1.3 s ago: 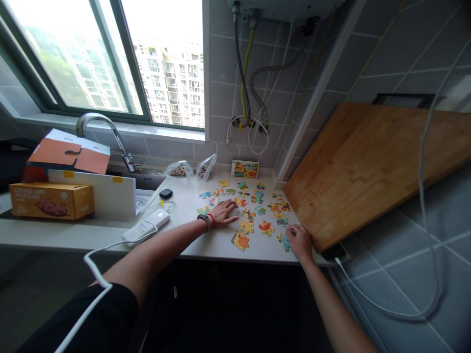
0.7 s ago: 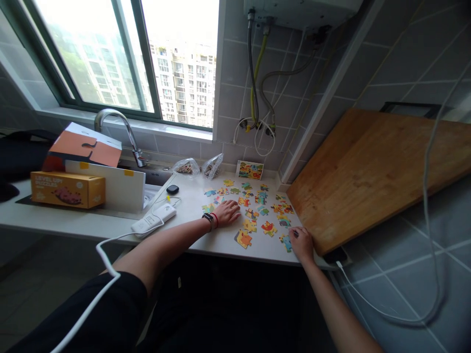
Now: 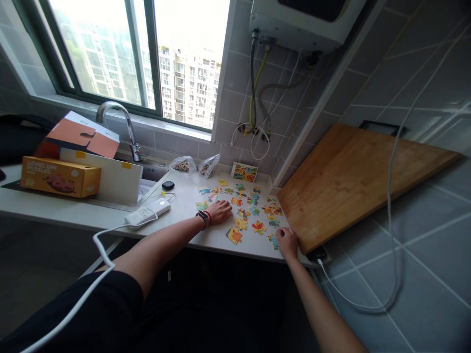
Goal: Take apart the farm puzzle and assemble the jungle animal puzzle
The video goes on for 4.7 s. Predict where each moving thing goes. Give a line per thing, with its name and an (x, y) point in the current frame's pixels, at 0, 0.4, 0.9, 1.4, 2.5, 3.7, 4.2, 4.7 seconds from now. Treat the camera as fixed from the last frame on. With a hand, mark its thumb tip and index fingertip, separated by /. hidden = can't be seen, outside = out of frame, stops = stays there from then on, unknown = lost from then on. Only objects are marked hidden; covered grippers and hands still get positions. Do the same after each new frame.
blue puzzle piece with cream edge: hidden hidden hidden hidden (222, 195) (229, 200) (238, 195) (240, 192)
blue puzzle piece with yellow tabs: hidden hidden hidden hidden (228, 206) (230, 208) (241, 204) (242, 203)
left hand: (232, 214)/(229, 211) (231, 213)/(229, 211) (232, 213)/(230, 211) (228, 202)/(228, 199) (224, 190)/(222, 191) (229, 194)/(226, 196) (227, 200)/(228, 193) (227, 218)/(230, 208)
right hand: (279, 230)/(276, 232) (275, 214)/(273, 215) unknown

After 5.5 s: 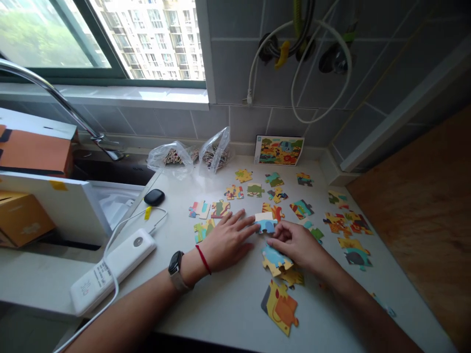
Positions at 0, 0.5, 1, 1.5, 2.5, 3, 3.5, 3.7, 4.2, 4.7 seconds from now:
blue puzzle piece with cream edge: (266, 223) (258, 230) (259, 232) (258, 232) (259, 231) stops
blue puzzle piece with yellow tabs: (277, 259) (266, 254) (257, 250) (255, 252) (256, 252) (256, 251) (258, 252) (256, 252) (256, 249) (259, 244)
left hand: (251, 245)/(261, 228) (252, 235)/(252, 234) (248, 239)/(260, 233) (250, 237)/(255, 231) (250, 238)/(256, 234) (250, 237)/(256, 235) (252, 242)/(257, 229) (248, 235)/(254, 229) (251, 244)/(258, 233) (257, 258)/(261, 223)
right hand: (264, 242)/(275, 239) (263, 237)/(274, 240) (262, 243)/(262, 241) (264, 266)/(255, 246) (267, 268)/(256, 245) (264, 257)/(258, 242) (270, 273)/(258, 235) (267, 269)/(257, 238) (264, 264)/(252, 235) (269, 247)/(259, 224)

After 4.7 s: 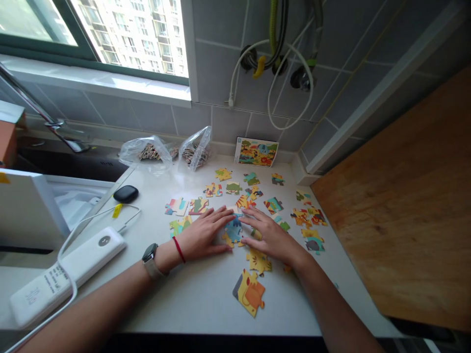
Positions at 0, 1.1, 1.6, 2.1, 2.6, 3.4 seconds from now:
green and teal puzzle piece: (283, 225) (283, 225) (283, 225) (279, 224) (278, 218) (242, 235)
left hand: (231, 250)/(237, 218) (224, 242)/(232, 200) (215, 208)/(221, 200) (220, 214)/(224, 212) (223, 219)/(228, 217) (236, 249)/(242, 233)
right hand: (243, 240)/(236, 219) (243, 228)/(241, 228) (299, 193)/(293, 193) (278, 214)/(282, 213) (278, 220)/(284, 217) (245, 223)/(243, 218)

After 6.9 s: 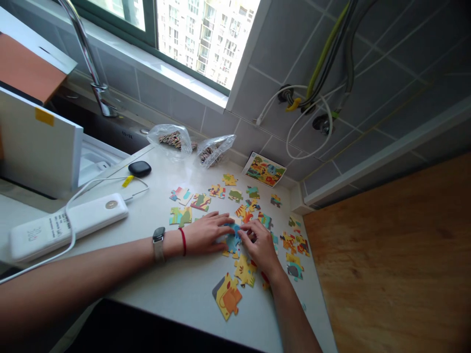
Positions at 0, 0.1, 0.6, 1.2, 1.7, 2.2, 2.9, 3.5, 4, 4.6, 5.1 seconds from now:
blue elephant face puzzle piece: (296, 309) (296, 309) (296, 309) (296, 309) (296, 309) (296, 309) (296, 309) (296, 309) (296, 309) (293, 297) (295, 295)
left hand: (226, 247)/(234, 234) (227, 248)/(235, 234) (226, 249)/(232, 240) (225, 249)/(233, 240) (224, 249)/(233, 240) (225, 248)/(242, 229) (230, 271)/(249, 274) (220, 210)/(227, 206) (225, 228)/(230, 228) (225, 234)/(230, 233) (223, 256)/(232, 243)
right hand: (240, 231)/(239, 231) (240, 230)/(238, 231) (240, 231)/(237, 232) (240, 231)/(237, 231) (241, 229)/(237, 233) (263, 224)/(252, 239) (209, 257)/(211, 239) (282, 230)/(278, 228) (302, 289)/(301, 283) (298, 313)/(304, 301) (292, 302)/(303, 297)

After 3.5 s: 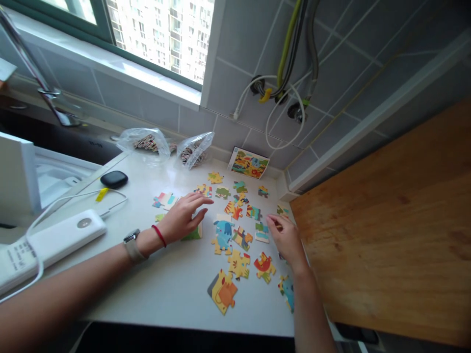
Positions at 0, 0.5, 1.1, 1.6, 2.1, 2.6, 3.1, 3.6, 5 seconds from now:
blue elephant face puzzle piece: (286, 291) (286, 291) (284, 279) (286, 276) (242, 269) (209, 272) (234, 250) (233, 243) (232, 247)
yellow, orange and gray puzzle piece: (222, 290) (222, 290) (222, 290) (222, 290) (222, 290) (238, 264) (255, 235) (262, 224) (262, 224)
yellow spotted puzzle piece: (238, 264) (238, 264) (238, 264) (238, 264) (238, 264) (245, 251) hidden hidden hidden
red and yellow lion puzzle piece: (265, 267) (265, 267) (265, 267) (265, 267) (263, 265) (261, 262) (282, 262) hidden (285, 259)
orange, gray and blue puzzle piece: (243, 238) (243, 238) (243, 238) (243, 238) (243, 238) (243, 231) (247, 219) stops
left hand: (206, 209)/(213, 205) (213, 226)/(218, 226) (214, 232)/(219, 230) (215, 253)/(223, 240) (209, 249)/(221, 239) (208, 249)/(221, 238) (205, 249)/(218, 239) stops
right hand: (269, 218)/(265, 218) (293, 270)/(291, 264) (291, 292)/(295, 280) (284, 283)/(294, 277) (246, 264)/(252, 256) (218, 271)/(223, 265) (237, 243)/(241, 238) (235, 240)/(238, 238) (231, 235)/(227, 234)

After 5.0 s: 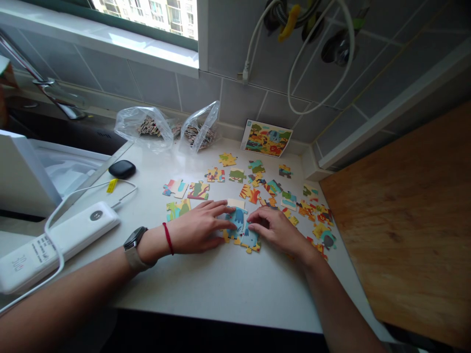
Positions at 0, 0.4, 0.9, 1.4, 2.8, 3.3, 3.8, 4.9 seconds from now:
left hand: (220, 239)/(236, 230) (220, 239)/(239, 230) (226, 242)/(240, 236) (228, 235)/(234, 230) (230, 242)/(239, 225) (231, 242)/(239, 226) (229, 240)/(239, 226) (223, 212)/(227, 201)
right hand: (249, 224)/(245, 222) (247, 225)/(243, 222) (246, 225)/(246, 225) (284, 190)/(283, 195) (313, 182)/(311, 188) (286, 197)/(289, 191) (283, 201)/(286, 190) (293, 202)/(293, 201)

